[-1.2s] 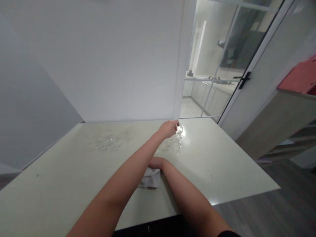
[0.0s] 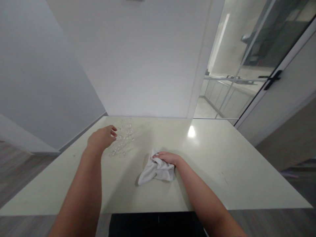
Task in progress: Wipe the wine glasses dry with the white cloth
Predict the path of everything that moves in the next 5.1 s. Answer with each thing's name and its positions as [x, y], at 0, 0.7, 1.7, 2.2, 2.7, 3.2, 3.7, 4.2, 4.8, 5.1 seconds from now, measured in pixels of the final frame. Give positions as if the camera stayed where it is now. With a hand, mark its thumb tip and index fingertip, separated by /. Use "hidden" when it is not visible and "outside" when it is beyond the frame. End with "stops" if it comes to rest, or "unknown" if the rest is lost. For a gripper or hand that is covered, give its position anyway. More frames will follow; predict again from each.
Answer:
white cloth: [157, 169] [164, 138] [167, 146] [169, 146] [170, 149] [169, 148] [173, 149] [178, 151] [176, 152] [176, 153]
clear wine glass: [124, 143] [120, 143] [120, 143] [120, 143] [117, 141] [119, 134] [153, 143] [172, 145] [171, 146] [169, 147]
left hand: [114, 138]/[116, 132] [173, 150]/[172, 141] [173, 155]/[173, 147] [175, 159]/[174, 158] [128, 136]/[123, 136] [127, 133]/[122, 132] [155, 138]/[153, 133] [174, 153]/[171, 142] [173, 151]/[168, 138] [172, 150]/[168, 138]
right hand: [152, 158]/[152, 160] [173, 137]/[163, 140] unknown

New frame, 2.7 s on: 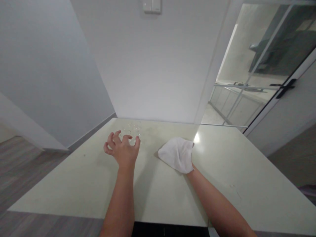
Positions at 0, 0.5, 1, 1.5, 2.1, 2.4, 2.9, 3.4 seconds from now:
white cloth: [177, 154] [176, 153] [181, 155] [186, 157] [184, 158] [184, 160] [183, 161] [181, 157]
clear wine glass: [126, 143] [129, 136] [162, 147] [180, 151] [179, 152] [177, 152] [176, 153] [174, 149]
left hand: [138, 139]/[133, 139] [138, 136]/[133, 135] [165, 143]/[162, 137] [182, 159]/[180, 147] [182, 157]/[177, 143] [180, 156]/[176, 143] [175, 152]/[176, 142] [178, 154]/[172, 140]

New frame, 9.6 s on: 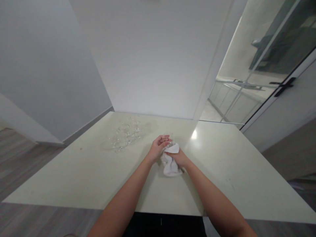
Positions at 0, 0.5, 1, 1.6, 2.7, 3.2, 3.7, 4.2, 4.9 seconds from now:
white cloth: [171, 162] [172, 164] [171, 155] [172, 155] hidden [164, 151] [168, 156] [169, 153] [172, 152]
clear wine glass: [167, 145] [167, 145] [168, 141] [168, 143] [201, 136] stops
clear wine glass: [117, 142] [117, 142] [117, 142] [117, 142] [117, 142] [117, 142] [117, 142] [116, 139] [165, 147]
left hand: [169, 142]/[169, 137] [168, 142]/[169, 137] [166, 137]/[163, 133] [173, 148]/[168, 134] [210, 133]/[202, 124] [212, 136]/[203, 123] [135, 134]/[113, 129] [126, 136]/[108, 138] [168, 149]/[166, 140]
right hand: [166, 153]/[165, 149] [166, 154]/[165, 151] [169, 150]/[167, 146] [172, 143]/[171, 142] unknown

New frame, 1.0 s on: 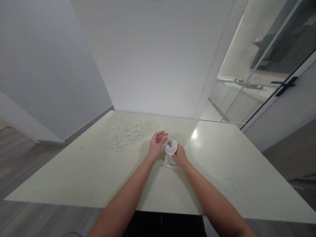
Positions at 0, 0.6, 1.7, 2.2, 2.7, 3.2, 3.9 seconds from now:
white cloth: [171, 154] [172, 154] hidden [164, 151] [168, 156] [170, 153] [172, 152]
clear wine glass: [168, 140] [168, 143] [201, 136] stops
clear wine glass: [118, 141] [118, 141] [118, 141] [118, 141] [118, 141] [116, 139] [165, 146]
left hand: [166, 137]/[163, 133] [173, 147]/[168, 134] [210, 132]/[202, 124] [212, 135]/[203, 122] [135, 134]/[113, 128] [126, 135]/[108, 137] [168, 148]/[166, 139]
right hand: [169, 150]/[167, 146] [173, 143]/[171, 142] unknown

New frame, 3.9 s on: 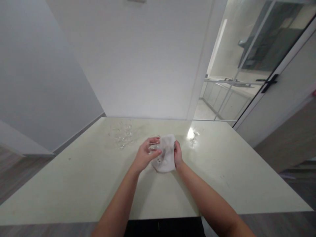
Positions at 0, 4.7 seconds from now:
white cloth: [166, 155] [173, 155]
clear wine glass: [157, 150] [169, 149]
left hand: [160, 152]/[158, 143] [171, 151]/[168, 157]
right hand: [175, 141]/[164, 141] [171, 142]/[171, 143]

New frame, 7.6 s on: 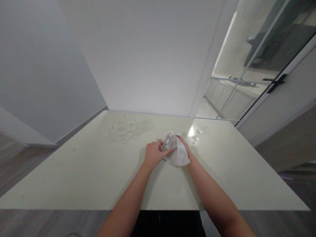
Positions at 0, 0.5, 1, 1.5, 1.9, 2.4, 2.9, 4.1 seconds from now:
white cloth: [175, 153] [174, 155] [173, 152] [175, 153] [175, 154] [174, 153] [175, 148] [167, 160]
left hand: [172, 149]/[164, 148] [171, 149]/[161, 148] [171, 149]/[161, 148] [171, 149]/[162, 148] [168, 146]/[160, 148] [169, 147]/[160, 148] [163, 139]/[163, 148] [167, 142]/[162, 135]

